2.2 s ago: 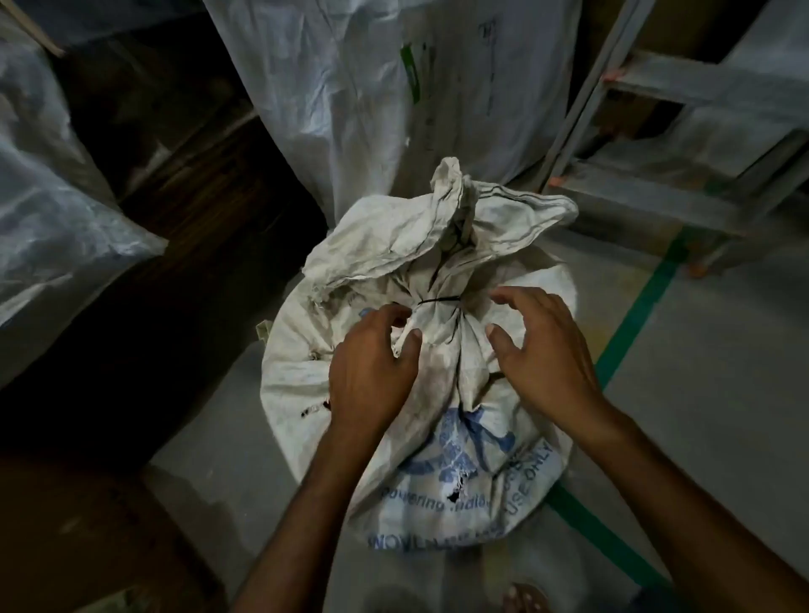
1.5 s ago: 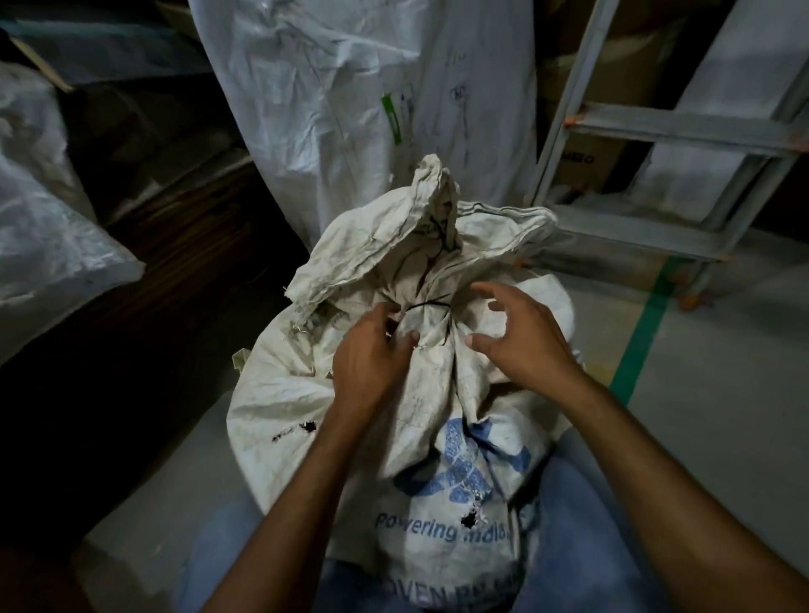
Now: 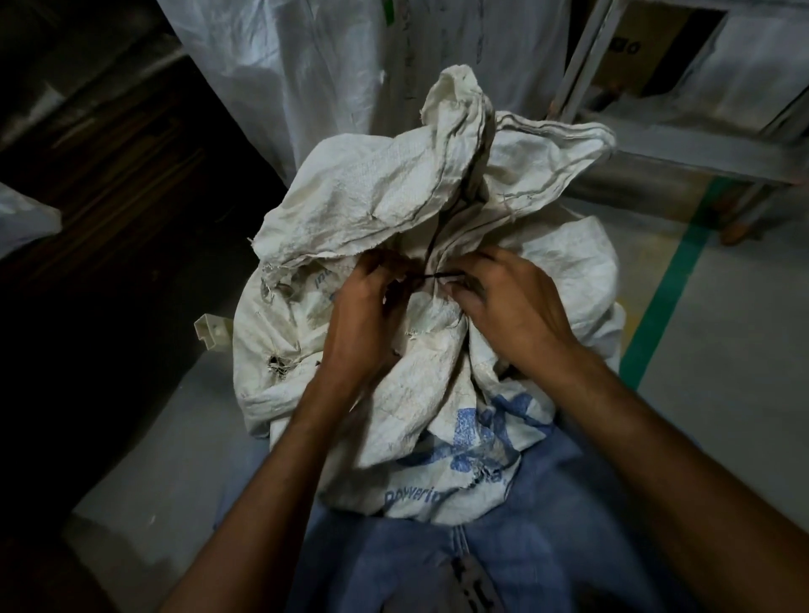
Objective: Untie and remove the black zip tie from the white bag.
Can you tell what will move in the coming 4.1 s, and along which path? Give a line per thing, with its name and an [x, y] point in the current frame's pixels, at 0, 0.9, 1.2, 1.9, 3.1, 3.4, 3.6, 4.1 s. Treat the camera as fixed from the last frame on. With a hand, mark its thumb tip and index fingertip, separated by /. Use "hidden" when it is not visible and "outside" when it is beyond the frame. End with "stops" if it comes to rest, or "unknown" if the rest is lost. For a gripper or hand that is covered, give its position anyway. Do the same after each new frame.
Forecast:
white woven sack with blue print: [423, 316] [422, 308] [423, 307] [425, 306] [427, 301] [428, 311] [424, 328] [424, 353]
left hand: [412, 282]/[417, 268] [398, 285]/[417, 267] [401, 283]/[418, 265] [409, 277]/[418, 272] [409, 266]/[413, 265] [428, 265]/[429, 250] [436, 285]/[437, 264] [430, 273]/[420, 236]
right hand: [451, 280]/[448, 255] [446, 278]/[445, 259] [445, 276]/[447, 253] [435, 275]/[438, 262] [474, 257]/[469, 252] [492, 259]/[492, 251] [494, 263]/[501, 261] [509, 232]/[519, 234]

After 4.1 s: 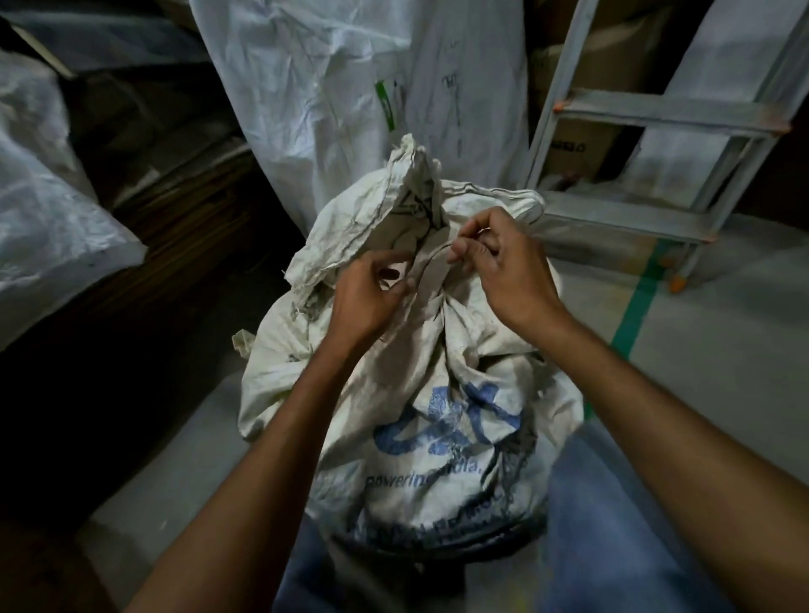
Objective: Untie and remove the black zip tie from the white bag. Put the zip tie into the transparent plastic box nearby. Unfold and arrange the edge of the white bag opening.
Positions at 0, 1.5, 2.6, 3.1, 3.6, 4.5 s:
white woven sack with blue print: [411, 348] [416, 325] [416, 325] [416, 325] [416, 325] [409, 326]

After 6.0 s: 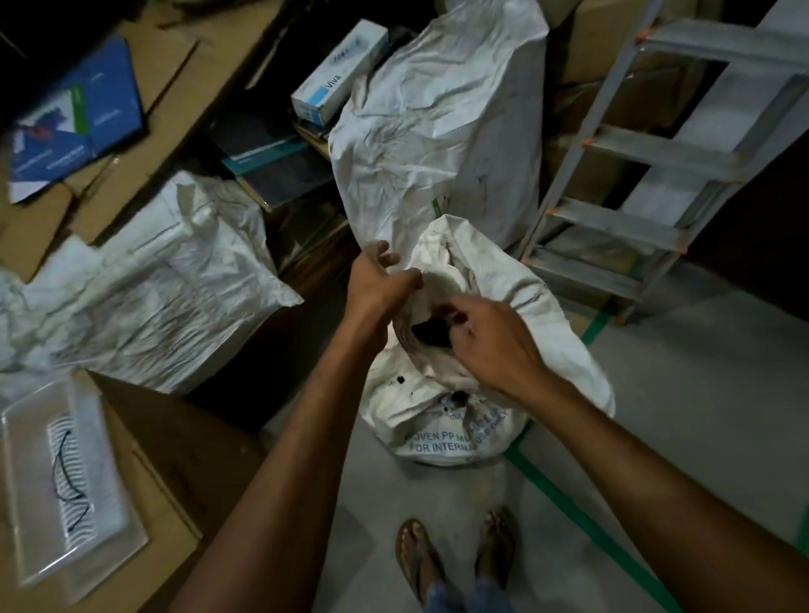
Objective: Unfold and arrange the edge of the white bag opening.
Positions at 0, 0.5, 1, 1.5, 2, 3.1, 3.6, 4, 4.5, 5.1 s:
white woven sack with blue print: [470, 354] [466, 351] [464, 328] [467, 331] [458, 342] [471, 354] [471, 338] [459, 309] [457, 299] [456, 307]
left hand: [422, 283]/[396, 254] [388, 290]/[386, 265] [373, 216]/[366, 205] [398, 206]/[408, 183] [410, 211]/[390, 192] [439, 271]/[424, 224] [399, 226]/[390, 251] [388, 182]/[377, 198] [388, 235]/[381, 257] [363, 243]/[365, 244]
right hand: [458, 324]/[438, 295] [437, 277]/[397, 266] [454, 208]/[449, 202] [468, 189]/[453, 172] [479, 231]/[470, 209] [485, 247]/[472, 230] [466, 218]/[465, 191] [410, 299]/[419, 296] [401, 328]/[404, 296] [469, 386]/[473, 336]

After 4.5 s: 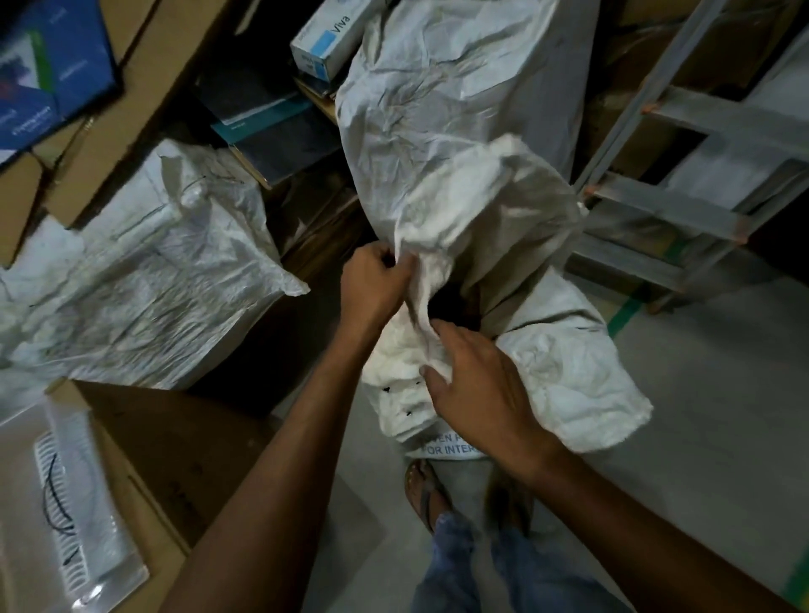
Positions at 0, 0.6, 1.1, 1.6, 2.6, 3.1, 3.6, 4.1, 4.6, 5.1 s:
white woven sack with blue print: [487, 310] [507, 328] [520, 344] [477, 364] [450, 373] [457, 390] [460, 416] [461, 428] [463, 427] [458, 417]
left hand: [412, 251]/[403, 277] [381, 262]/[384, 260] [477, 319]/[466, 261] [323, 335]/[346, 312] [424, 394]/[445, 348] [446, 386]/[435, 325] [438, 361]/[457, 353] [468, 392]/[468, 367] [469, 421]/[461, 395] [449, 395]/[454, 392]
right hand: [427, 369]/[431, 329] [504, 431]/[510, 369] [562, 389]/[545, 369] [560, 442]/[546, 418] [491, 377]/[489, 370] [529, 345]/[519, 354] [476, 370]/[467, 343] [495, 393]/[500, 396] [505, 395]/[510, 396] [502, 415]/[497, 402]

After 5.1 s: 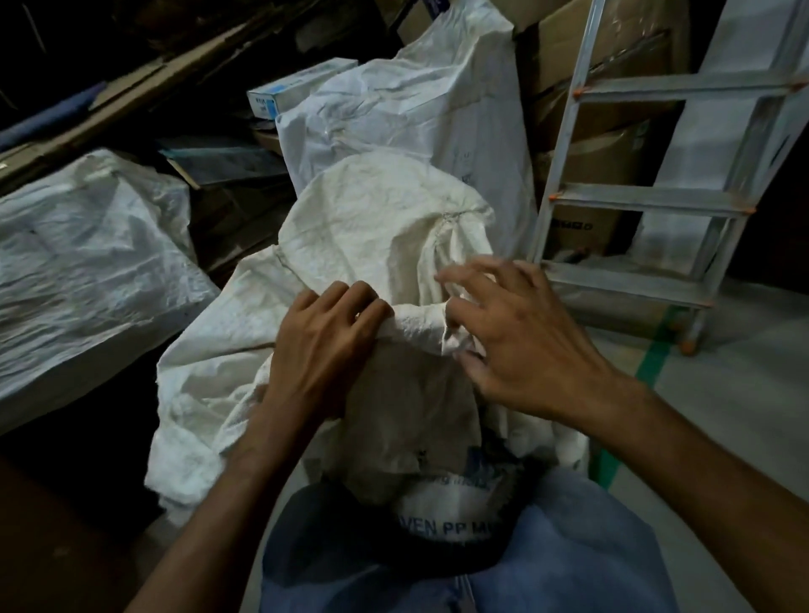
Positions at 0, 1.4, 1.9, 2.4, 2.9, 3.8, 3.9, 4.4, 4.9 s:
white woven sack with blue print: [386, 360] [384, 363] [382, 370] [381, 377] [381, 377] [391, 384] [391, 385] [395, 392] [396, 402]
left hand: [369, 321]/[374, 308] [339, 359]/[363, 324] [378, 370]/[380, 331] [380, 389]/[371, 328] [363, 391]/[367, 363] [355, 410]/[345, 368] [365, 416]/[354, 361] [367, 432]/[370, 381] [359, 306]/[364, 286]
right hand: [465, 345]/[449, 310] [400, 383]/[393, 320] [419, 358]/[410, 341] [429, 350]/[416, 346] [417, 401]/[401, 385] [395, 395]/[374, 367] [403, 394]/[380, 368] [443, 336]/[417, 283] [459, 319]/[438, 286]

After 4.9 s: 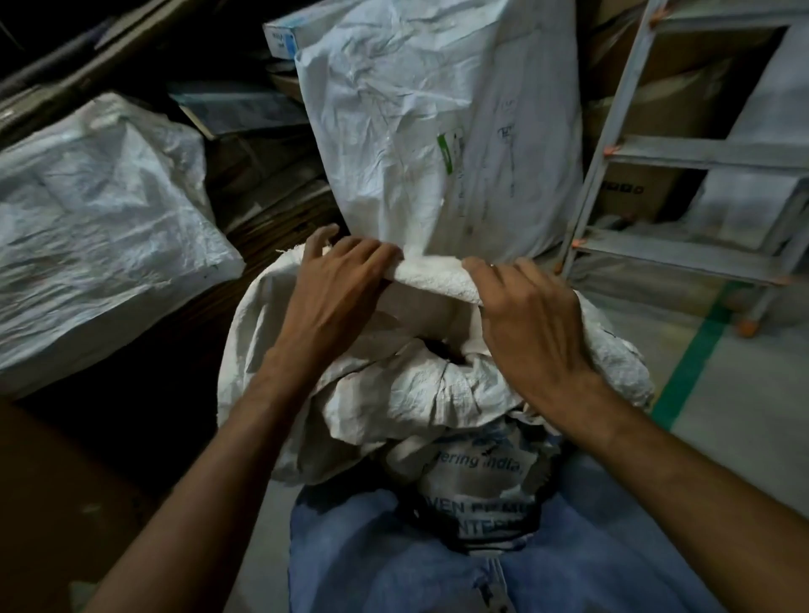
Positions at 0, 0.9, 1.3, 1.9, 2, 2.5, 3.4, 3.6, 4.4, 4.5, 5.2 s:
white woven sack with blue print: [430, 386] [451, 353] [464, 333] [465, 335] [460, 336] [464, 340] [456, 350] [455, 348] [479, 341] [482, 334] [487, 332]
left hand: [391, 275]/[396, 253] [465, 207]/[476, 200] [483, 263]/[475, 219] [490, 239]/[469, 251] [487, 242]/[476, 223] [461, 240]/[473, 236] [467, 261]/[459, 259] [471, 267]/[468, 237] [503, 204]/[498, 183] [504, 243]/[490, 193] [473, 230]/[441, 199]
right hand: [507, 295]/[483, 254] [507, 252]/[525, 194] [510, 263]/[513, 254] [502, 244]/[508, 258] [506, 232]/[518, 257] [504, 279]/[515, 237] [516, 291]/[509, 245] [510, 294]/[501, 259] [547, 241]/[555, 244] [564, 253]/[564, 259] [470, 243]/[487, 224]

